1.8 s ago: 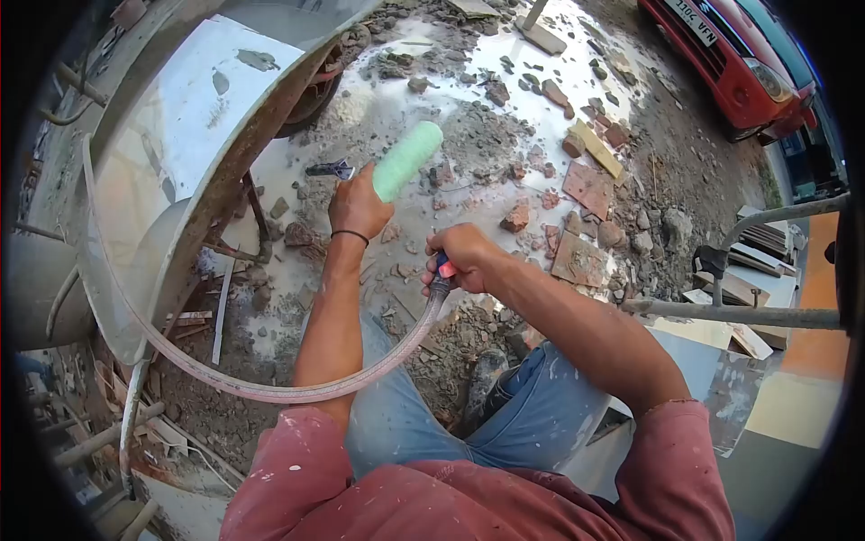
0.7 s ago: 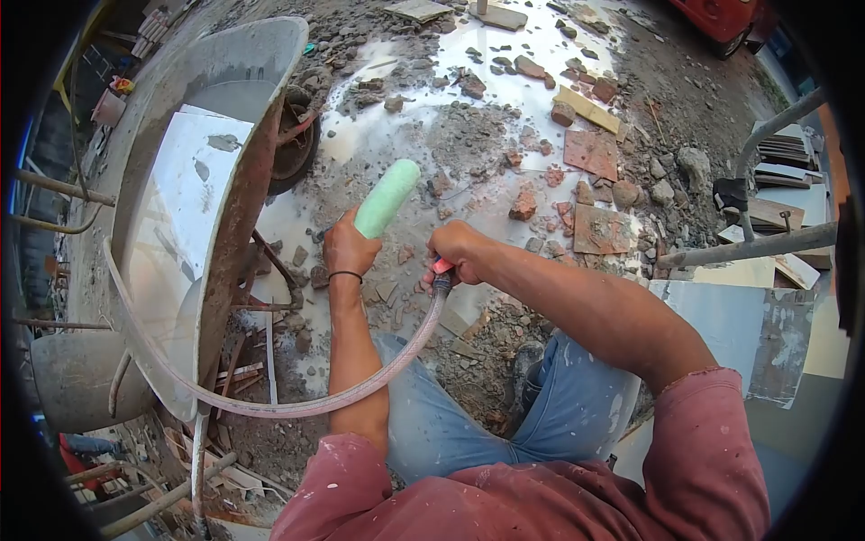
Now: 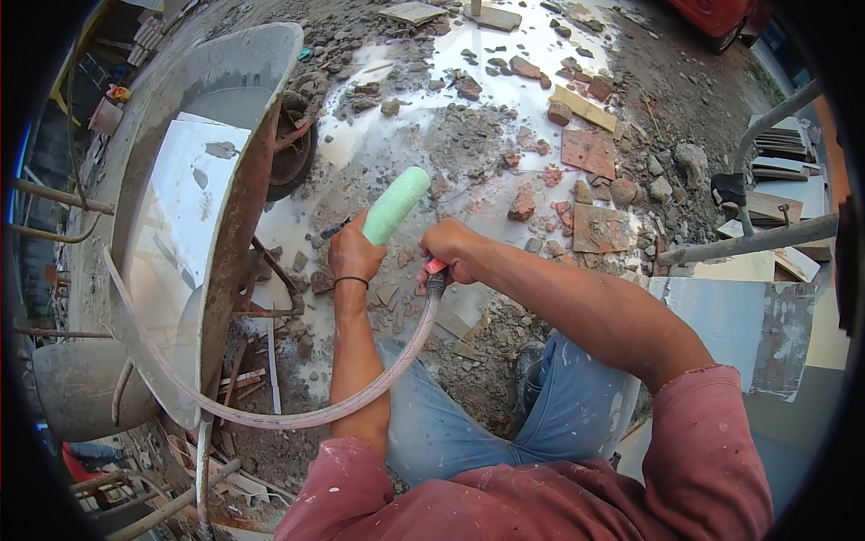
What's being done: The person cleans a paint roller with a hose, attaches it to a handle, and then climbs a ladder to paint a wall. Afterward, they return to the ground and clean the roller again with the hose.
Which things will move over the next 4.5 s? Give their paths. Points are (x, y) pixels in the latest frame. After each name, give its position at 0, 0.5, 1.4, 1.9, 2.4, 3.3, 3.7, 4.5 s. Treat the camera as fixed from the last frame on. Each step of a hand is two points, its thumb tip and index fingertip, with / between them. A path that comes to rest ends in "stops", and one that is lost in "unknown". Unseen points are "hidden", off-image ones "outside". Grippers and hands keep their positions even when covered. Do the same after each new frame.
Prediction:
green paint roller: (396, 206) (390, 216) (378, 200) (370, 202) (370, 206) (352, 221) (358, 220) (359, 223)
clear hose with blue and red nozzle: (264, 421) (257, 407) (417, 318) (419, 308) (408, 340) (258, 411) (263, 426) (253, 404)
left hand: (379, 244)/(368, 211) (373, 258)/(362, 223) (367, 211)/(366, 220) (340, 211)/(360, 216) (353, 220)/(378, 212) (323, 234)/(349, 234) stops
right hand: (428, 241)/(421, 248) (434, 232)/(432, 236) (414, 248)/(414, 255) (420, 234)/(419, 243) (418, 243)/(418, 249) (423, 234)/(421, 243) (410, 256)/(409, 265) (433, 224)/(426, 234)

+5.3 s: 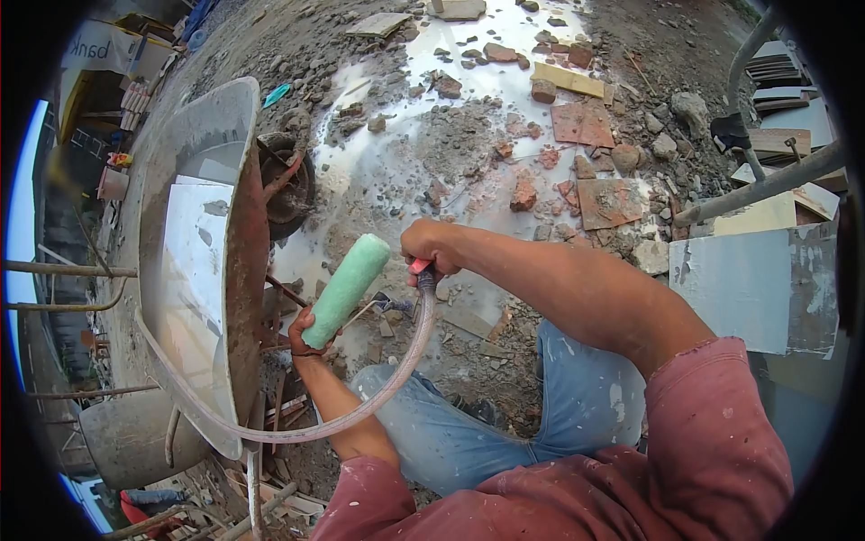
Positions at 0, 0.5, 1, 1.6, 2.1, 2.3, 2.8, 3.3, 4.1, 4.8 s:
green paint roller: (347, 288) (346, 266) (349, 250) (348, 251) (350, 252) (356, 250) (365, 249) (367, 253) (358, 260) (333, 278)
clear hose with blue and red nozzle: (284, 437) (282, 439) (298, 454) (297, 447) (297, 442) (298, 449) (299, 448) (301, 453) (293, 438) (291, 442)
left hand: (308, 314)/(329, 302) (314, 289)/(337, 284) (324, 264)/(348, 256) (322, 265)/(351, 254) (326, 264)/(354, 265) (357, 277)/(348, 264) (353, 276)/(336, 251) (357, 278)/(335, 256) (314, 271)/(316, 273) (274, 303)/(286, 296)
right hand: (406, 247)/(406, 256) (402, 256)/(402, 261) (385, 283)/(388, 296) (400, 272)/(399, 282) (403, 268)/(403, 274) (397, 279)/(397, 284) (401, 272)/(400, 279) (393, 280)/(394, 287) (419, 257)/(413, 266) (408, 260)/(405, 268)

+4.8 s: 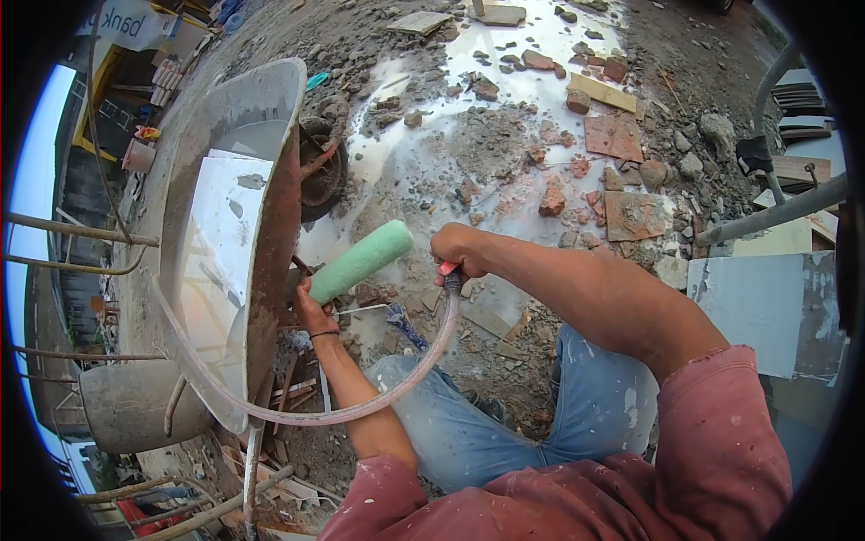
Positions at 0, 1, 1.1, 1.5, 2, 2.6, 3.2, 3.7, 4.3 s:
green paint roller: (361, 262) (363, 246) (371, 238) (385, 241) (389, 229) (369, 243) (392, 242) (372, 246) (406, 228)
left hand: (298, 281)/(312, 276) (309, 272)/(324, 269) (321, 263)/(338, 264) (358, 256)/(378, 252) (357, 254)/(378, 245) (337, 271)/(365, 268) (356, 259)/(380, 260) (332, 271)/(360, 269) (392, 246)/(402, 241)
right hand: (439, 249)/(435, 257) (435, 248)/(430, 256) (431, 254)/(428, 259) (420, 279)/(418, 290) (428, 267)/(423, 276) (440, 237)/(436, 245) (420, 274)/(417, 283) (445, 229)/(442, 239) (421, 268)/(418, 277)

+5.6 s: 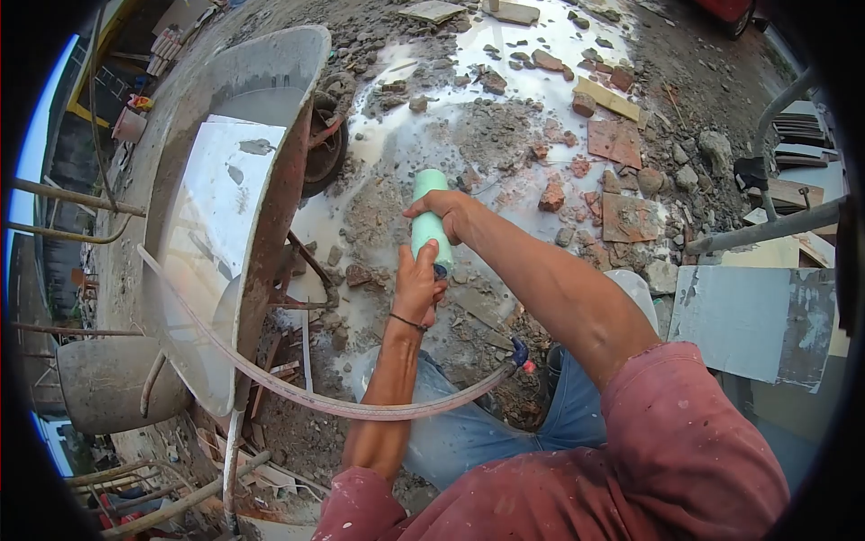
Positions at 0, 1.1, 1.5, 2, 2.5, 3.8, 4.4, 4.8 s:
green paint roller: (431, 223) (436, 232) (417, 202) (428, 213) (415, 222) (403, 221) (411, 208) (362, 188)
left hand: (431, 241)/(430, 251) (456, 268)/(431, 259) (434, 237)/(432, 237) (446, 239)/(420, 235) (399, 250)/(425, 252) (414, 253)/(393, 254) (410, 239)/(405, 240) (357, 217)/(375, 214)
right hand: (404, 212)/(413, 211) (411, 188)/(421, 181) (399, 174)/(412, 184) (407, 206)/(417, 201) (402, 162)/(404, 165) (387, 175)/(392, 177) (415, 138)/(426, 132) (499, 343)/(494, 348)

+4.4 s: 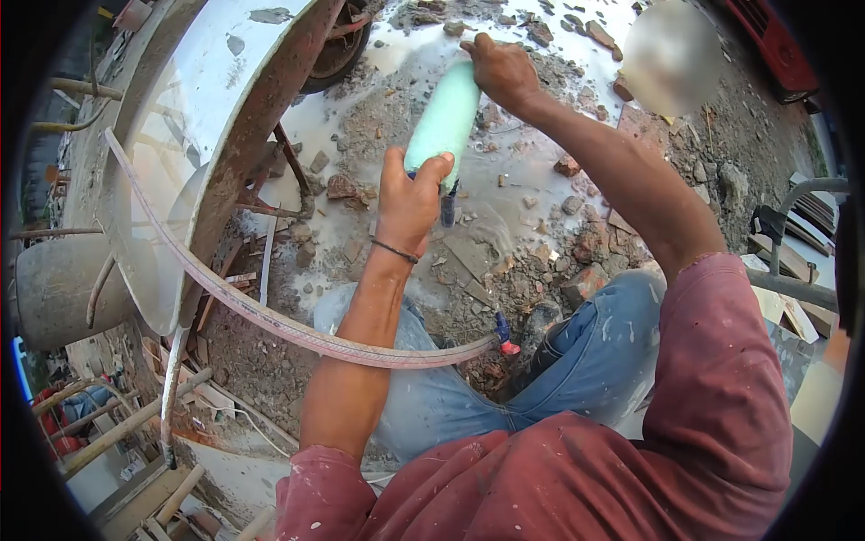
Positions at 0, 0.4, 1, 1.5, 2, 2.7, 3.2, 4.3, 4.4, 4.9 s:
green paint roller: (443, 122) (401, 78) (402, 59) (398, 72) (425, 85) (429, 97) (438, 89) (420, 99) (424, 95) (443, 107)
clear hose with blue and red nozzle: (268, 319) (268, 319) (255, 293) (235, 297) (297, 278) (324, 298) (229, 304) (215, 323) stops
left hand: (442, 154)/(430, 155) (385, 109)/(405, 113) (396, 96)/(403, 101) (406, 83)/(423, 86) (456, 84)/(457, 89) (457, 91)/(452, 104) (469, 105)/(451, 118) (412, 97)/(441, 106) (412, 96)/(445, 106) (456, 107)/(481, 117)
right hand: (467, 49)/(479, 48) (485, 297)/(478, 301) (488, 243)/(486, 292) (540, 168)/(534, 171) (524, 122)/(514, 137) (496, 146)/(486, 159) (495, 129)/(488, 143) (489, 124)/(481, 138) (490, 123)/(482, 138) (494, 119)/(484, 129)

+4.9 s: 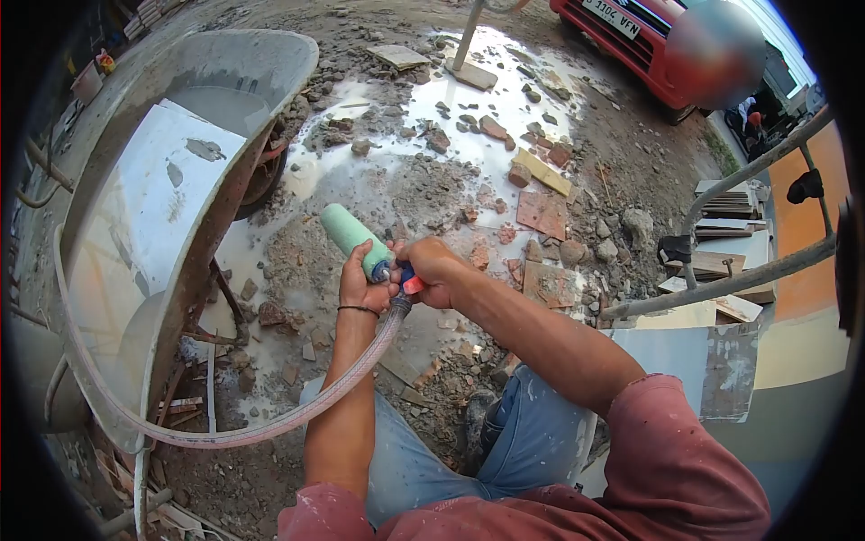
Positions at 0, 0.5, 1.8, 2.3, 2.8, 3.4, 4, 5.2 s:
green paint roller: (354, 239) (346, 230) (349, 255) (348, 264) (350, 277) (352, 255) (344, 251) (331, 255)
clear hose with blue and red nozzle: (210, 441) (208, 442) (220, 446) (212, 428) (207, 424) (234, 471) (216, 441) (219, 452)
left hand: (365, 238)/(387, 243) (322, 237)/(360, 234) (332, 251)/(354, 258) (328, 261)/(352, 268) (327, 275)/(350, 280) (337, 253)/(358, 258) (322, 256)/(353, 255) (310, 258)/(343, 260)
right hand: (397, 247)/(390, 258) (396, 246)/(392, 260) (390, 262)/(383, 276) (401, 245)/(391, 256) (399, 236)/(392, 244) (368, 294)/(366, 308) (394, 255)/(387, 267) (370, 267)/(371, 281)

